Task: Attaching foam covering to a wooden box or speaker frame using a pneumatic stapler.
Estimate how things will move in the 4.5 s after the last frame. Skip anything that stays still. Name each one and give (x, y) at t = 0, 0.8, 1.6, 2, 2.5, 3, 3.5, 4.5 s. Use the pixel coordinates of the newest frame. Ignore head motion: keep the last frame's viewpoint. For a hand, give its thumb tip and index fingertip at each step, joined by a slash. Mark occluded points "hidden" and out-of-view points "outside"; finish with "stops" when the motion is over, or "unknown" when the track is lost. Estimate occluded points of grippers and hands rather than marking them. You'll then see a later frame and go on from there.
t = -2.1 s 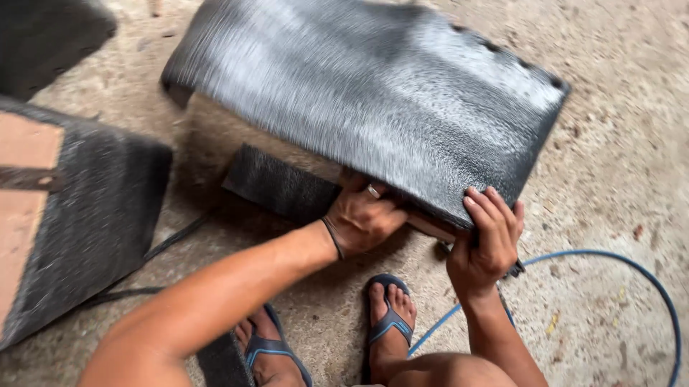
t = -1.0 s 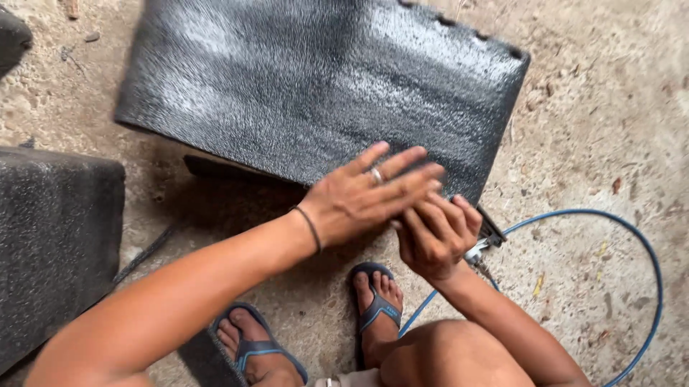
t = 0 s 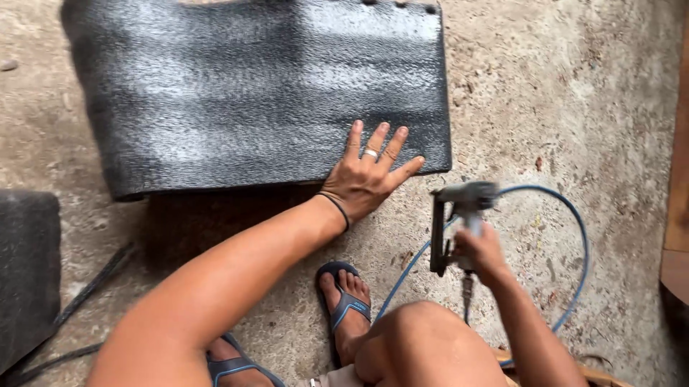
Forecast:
wooden box wrapped in black foam sheet: (274, 97) (263, 99) (266, 96) (262, 94) (256, 92) (273, 105) (286, 131) (318, 126)
gray pneumatic stapler with blue hose: (463, 220) (500, 202) (490, 205) (466, 198) (473, 223) (455, 210) (452, 204) (493, 184)
left hand: (397, 170)/(423, 157) (396, 167)/(420, 156) (389, 161)/(400, 143) (390, 156)/(394, 148) (385, 157)/(396, 147) (336, 178)/(370, 153) (358, 180)/(369, 161) (375, 199)/(393, 172)
right hand: (458, 232)/(463, 231) (521, 197)/(482, 201) (507, 200)/(471, 204) (473, 195)/(448, 200) (488, 217)/(476, 236) (463, 206)/(455, 218) (442, 205)/(440, 214) (482, 212)/(477, 197)

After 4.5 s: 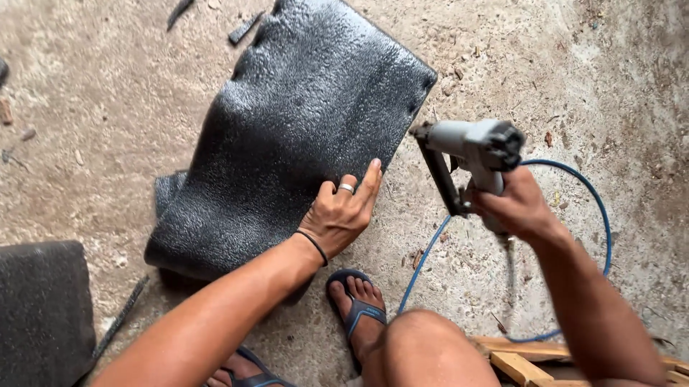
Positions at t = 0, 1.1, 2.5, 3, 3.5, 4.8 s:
gray pneumatic stapler with blue hose: (474, 167) (483, 166) (416, 233) (407, 241) (407, 241) (452, 194)
left hand: (361, 199)/(374, 171) (360, 193)/(380, 171) (360, 196)/(376, 174) (356, 197)/(373, 174) (356, 197)/(373, 172) (357, 205)/(363, 191)
right hand: (473, 196)/(467, 182) (485, 195)/(481, 169) (422, 249)/(429, 222) (390, 144)/(391, 141) (403, 146)/(387, 143) (451, 224)/(449, 202)

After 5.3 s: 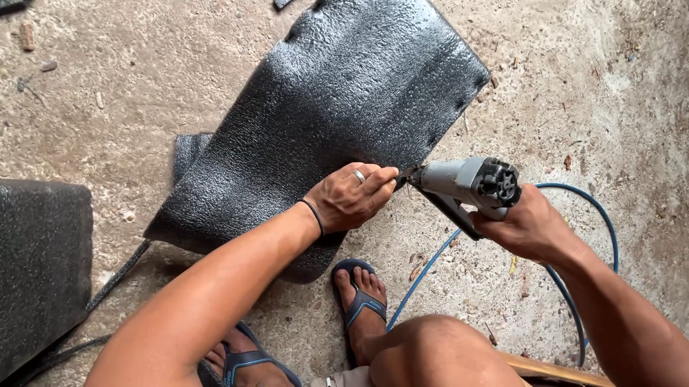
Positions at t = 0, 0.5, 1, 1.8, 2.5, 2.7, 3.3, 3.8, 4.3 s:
wooden box wrapped in black foam sheet: (323, 124) (321, 124) (338, 123) (333, 139) (330, 134) (334, 139) (311, 154) (330, 82) (335, 77)
gray pneumatic stapler with blue hose: (472, 191) (484, 196) (454, 228) (462, 249) stops
left hand: (386, 195)/(389, 184) (384, 199)/(389, 180) (362, 155)/(360, 140) (287, 84)/(239, 61) (282, 102)/(252, 55) (291, 110)/(255, 67) (212, 30)/(152, 29) outside outside
right hand: (472, 224)/(476, 214) (479, 222)/(477, 202) (444, 247)/(451, 221) (475, 98)/(468, 105) (347, 223)/(398, 169) (378, 210)/(415, 155) (416, 148)/(409, 99) (399, 110)/(402, 100) (388, 100)/(405, 110)

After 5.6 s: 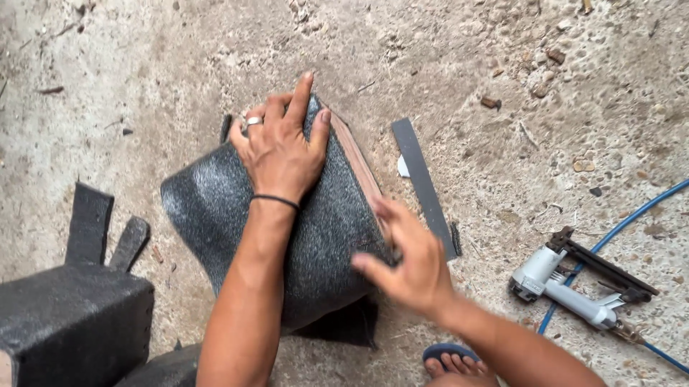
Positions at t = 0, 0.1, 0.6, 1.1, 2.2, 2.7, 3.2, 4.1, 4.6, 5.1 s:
wooden box wrapped in black foam sheet: (285, 210) (287, 215) (292, 214) (286, 206) (325, 179) (260, 201) (269, 206) (283, 209) (303, 188) (271, 204)
left hand: (326, 116)/(309, 77) (327, 119)/(309, 80) (330, 114)/(311, 79) (358, 166)/(308, 116) (294, 292)/(238, 239) (312, 295)/(282, 237) (298, 295)/(250, 246) (361, 311)/(358, 290) (378, 275)/(352, 253) (340, 309)/(331, 307)
right hand: (356, 259)/(378, 215) (359, 277)/(386, 260) (381, 275)/(417, 286) (373, 270)/(411, 273) (404, 21)/(414, 31) (372, 282)/(342, 232) (339, 253)/(301, 240) (334, 260)/(315, 259) (384, 274)/(369, 281) (347, 301)/(330, 270)

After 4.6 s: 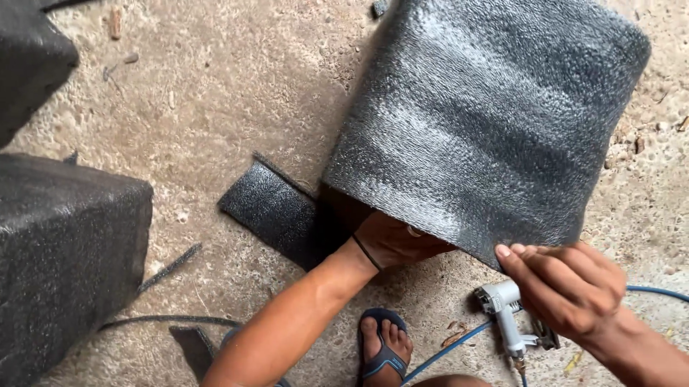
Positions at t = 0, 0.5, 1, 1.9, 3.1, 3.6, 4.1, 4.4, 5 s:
wooden box wrapped in black foam sheet: (484, 124) (465, 113) (483, 100) (479, 96) (502, 120) (496, 112) (495, 101) (497, 95) (500, 89)
gray pneumatic stapler with blue hose: (509, 317) (509, 317) (509, 317) (509, 317) (526, 312) (538, 299) (663, 275) (645, 265) (648, 239)
left hand: (458, 242)/(475, 214) (442, 253)/(448, 249) (344, 173)/(389, 148) (392, 191)/(420, 174) (474, 207)/(553, 214) (483, 209)/(543, 210) (496, 214)/(536, 205) (502, 210)/(537, 202) (503, 177)/(515, 179)
right hand: (508, 255)/(497, 253) (449, 250)/(474, 219) (409, 238)/(453, 207) (455, 210)/(448, 202) (494, 286)/(522, 280) (524, 316)/(558, 292) (623, 316)/(626, 301) (613, 305)/(624, 306) (621, 277)/(613, 251)

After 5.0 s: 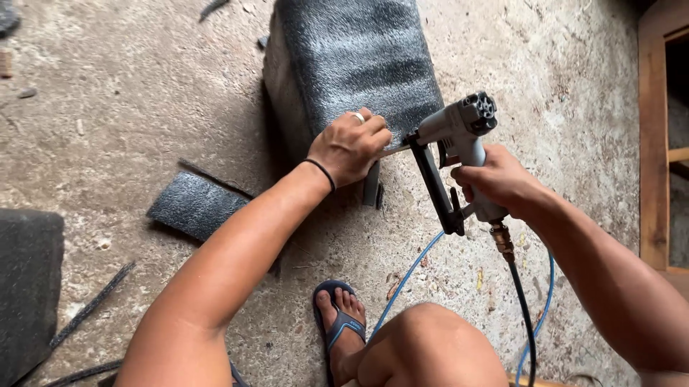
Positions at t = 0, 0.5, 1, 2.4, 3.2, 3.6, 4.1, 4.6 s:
gray pneumatic stapler with blue hose: (461, 156) (458, 161) (430, 167) (390, 169) (415, 258) (404, 249) (396, 244) (396, 244)
left hand: (372, 139)/(380, 139) (360, 160)/(364, 155) (361, 155)/(361, 155) (329, 152)/(361, 118) (333, 139)/(368, 122) (342, 155)/(368, 122) (378, 174)/(411, 105) (380, 135)/(420, 110)
right hand: (455, 175)/(447, 166) (453, 179)/(451, 175) (426, 188)/(425, 178) (396, 188)/(401, 187) (410, 267)/(412, 253) (386, 263)/(397, 238) (428, 131)/(407, 133) (428, 140)/(421, 148)

